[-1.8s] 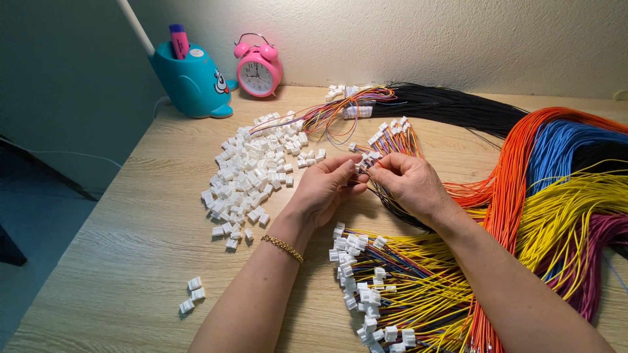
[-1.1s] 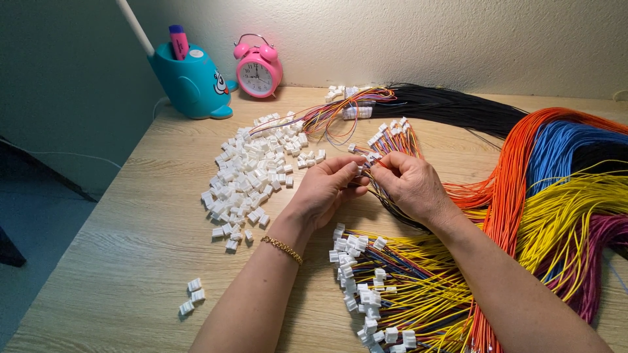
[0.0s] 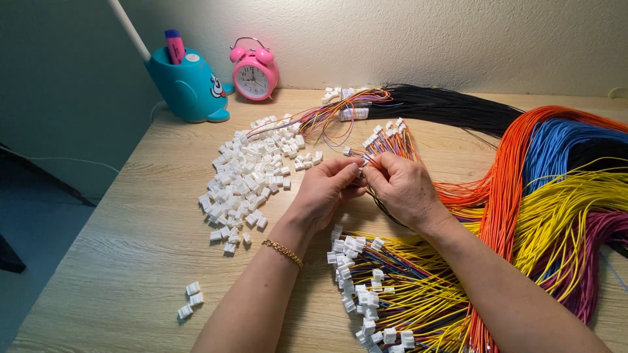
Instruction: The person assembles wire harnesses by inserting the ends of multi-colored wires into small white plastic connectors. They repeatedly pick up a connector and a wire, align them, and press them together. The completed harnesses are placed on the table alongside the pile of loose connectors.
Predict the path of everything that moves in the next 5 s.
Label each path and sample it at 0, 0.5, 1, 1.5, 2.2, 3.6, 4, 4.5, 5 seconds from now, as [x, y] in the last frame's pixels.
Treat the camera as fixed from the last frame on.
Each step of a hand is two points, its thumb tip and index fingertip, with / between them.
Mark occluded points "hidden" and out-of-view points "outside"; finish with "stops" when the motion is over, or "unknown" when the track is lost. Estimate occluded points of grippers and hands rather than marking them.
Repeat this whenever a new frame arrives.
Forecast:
left hand: [357, 165]/[362, 160] [357, 163]/[361, 160] [356, 162]/[359, 160] [354, 161]/[352, 154] [360, 163]/[359, 161] [353, 166]/[360, 155] [357, 167]/[357, 154] [359, 165]/[357, 155] [354, 172]/[349, 158]
right hand: [367, 168]/[366, 171] [366, 166]/[365, 168] [369, 154]/[365, 157] [370, 160]/[373, 161] [365, 166]/[366, 166] [369, 168]/[371, 172] [368, 168]/[368, 173] [368, 164]/[365, 170] [366, 175]/[361, 187]

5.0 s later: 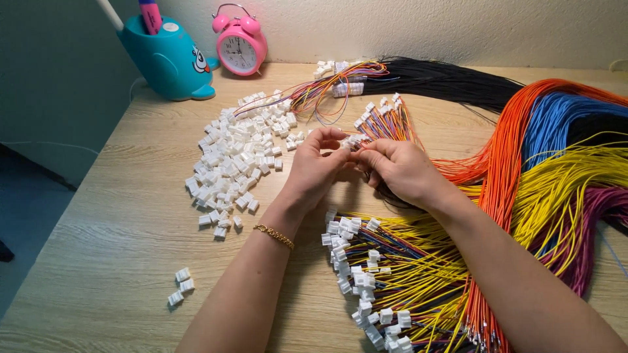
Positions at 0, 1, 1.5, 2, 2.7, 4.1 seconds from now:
white connector with colored wires: [331, 214] [330, 208] [339, 180] [349, 168] [342, 170] [347, 168]
left hand: [349, 151]/[343, 137] [327, 219]/[338, 209] [345, 191]/[350, 179] [352, 176]/[360, 157] [347, 166]/[353, 153] [355, 161]/[355, 147]
right hand: [362, 154]/[357, 167] [367, 149]/[359, 152] [366, 149]/[358, 151] [363, 156]/[361, 155] [361, 161]/[360, 161] [362, 167]/[365, 169]

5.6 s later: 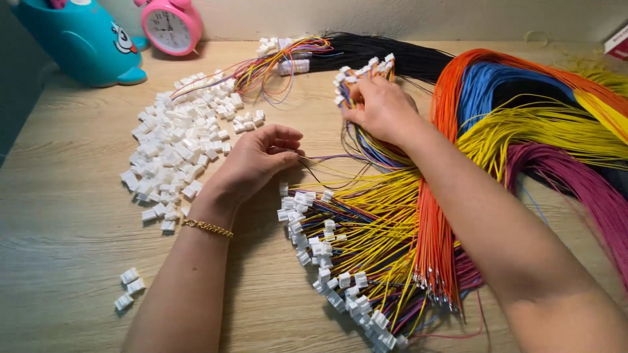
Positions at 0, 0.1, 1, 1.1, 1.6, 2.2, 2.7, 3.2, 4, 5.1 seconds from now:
bunch of wire harnesses with white connectors: [344, 88] [310, 104] stops
white connector with colored wires: [297, 156] [301, 157] [302, 152] [302, 152] [295, 141] [297, 133] [297, 138] [299, 139] [293, 139] [301, 140]
small bunch of orange wires: hidden hidden [428, 226] [415, 214] [351, 120] [310, 126] stops
left hand: [300, 162]/[302, 136] [300, 161]/[303, 136] [304, 161]/[309, 142] [302, 160]/[306, 140] [300, 152]/[296, 127] [301, 136]/[296, 126] [302, 135]/[298, 131] [301, 138]/[300, 131] [291, 140]/[292, 120] [300, 140]/[296, 121]
right hand: [344, 115]/[354, 98] [354, 131]/[357, 112] [422, 232]/[433, 221] [421, 209]/[424, 207] [339, 136]/[336, 137] [302, 137]/[303, 137] [305, 143]/[302, 139] [305, 136]/[308, 138] stops

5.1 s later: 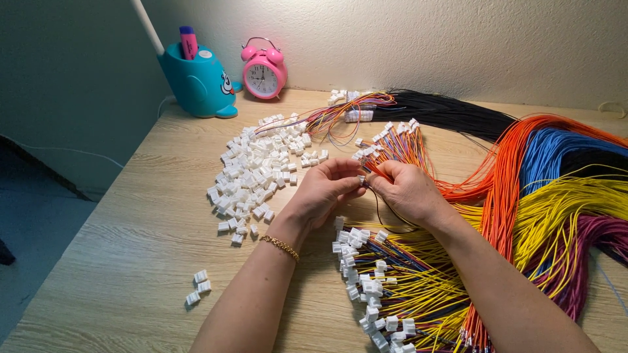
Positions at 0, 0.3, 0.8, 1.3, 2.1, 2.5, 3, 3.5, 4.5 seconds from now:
white connector with colored wires: [363, 180] [360, 168] hidden hidden hidden hidden hidden hidden hidden
small bunch of orange wires: [376, 171] [376, 164] [366, 179] [371, 178] [372, 176] [371, 174] [376, 175] [375, 176] [369, 170]
white connector with colored wires: [339, 223] [339, 223] [339, 223] [344, 223] [352, 187] [355, 185] [360, 187] [360, 187] [370, 180]
left hand: [362, 181]/[360, 164] [358, 176]/[361, 161] [343, 215]/[344, 205] [345, 231]/[346, 221] [356, 188]/[357, 174] [357, 187]/[358, 171] [358, 187]/[357, 167] [359, 185]/[359, 168] [372, 181]/[366, 171]
right hand: [371, 179]/[370, 182] [368, 170]/[368, 173] [363, 192]/[360, 199] [365, 194]/[365, 199] [367, 186]/[371, 194] [367, 185]/[371, 194] [366, 184]/[371, 189] [367, 184]/[369, 187] [367, 182]/[363, 179]

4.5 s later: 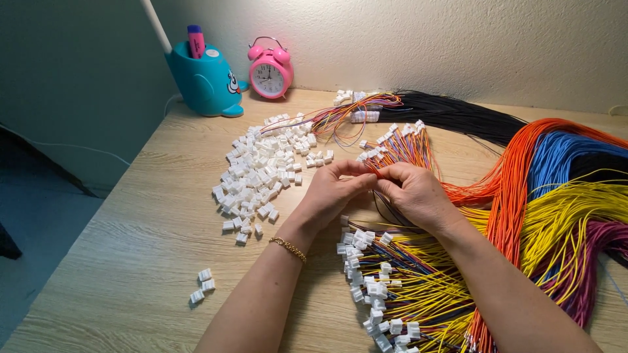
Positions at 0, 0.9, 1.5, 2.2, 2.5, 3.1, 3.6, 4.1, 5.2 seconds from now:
small bunch of orange wires: [375, 171] [383, 167] [375, 177] [378, 174] [380, 179] [381, 179] [382, 169] [386, 161] [383, 166]
white connector with colored wires: [375, 180] [363, 176] [363, 180] hidden hidden hidden hidden hidden hidden
white connector with colored wires: [344, 220] [344, 220] [345, 220] [358, 187] [359, 189] [363, 189] [363, 184] [361, 180] [361, 179]
left hand: [377, 181]/[371, 171] [360, 177]/[360, 170] [344, 225]/[347, 215] [359, 188]/[364, 186] [360, 189]/[365, 186] [363, 188]/[367, 185] [362, 183]/[367, 181] stops
right hand: [373, 182]/[369, 179] [380, 175]/[378, 184] [370, 191]/[369, 200] [374, 185]/[373, 188] [374, 188]/[374, 189] [375, 188]/[374, 188] [374, 175]/[374, 181] [377, 166]/[375, 171] [376, 173]/[376, 175]

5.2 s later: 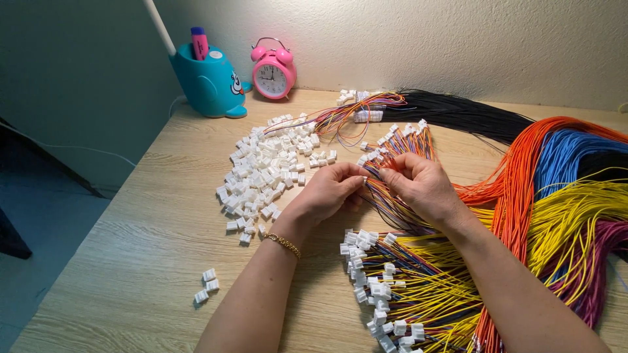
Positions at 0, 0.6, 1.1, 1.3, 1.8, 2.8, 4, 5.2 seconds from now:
small bunch of orange wires: [387, 166] [375, 183] [395, 170] [397, 167] [402, 162] [388, 177] [384, 176] [393, 167]
white connector with colored wires: [364, 179] [367, 181] [385, 173] [385, 173] [385, 173] hidden hidden hidden
white connector with colored wires: hidden [350, 232] [350, 232] [350, 232] [352, 225] [366, 188] [369, 188] [375, 180]
left hand: [364, 180]/[370, 176] [370, 180]/[366, 176] [386, 219]/[385, 220] [363, 222]/[365, 217] [350, 230]/[352, 221] [365, 187]/[370, 182] [369, 186]/[373, 181] [417, 277]/[404, 260]
right hand: [380, 173]/[379, 175] [368, 193]/[365, 203] [381, 173]/[380, 187] [383, 170]/[380, 184] [391, 167]/[389, 179] [376, 187]/[377, 189] [378, 183]/[380, 187] [381, 171]/[380, 187]

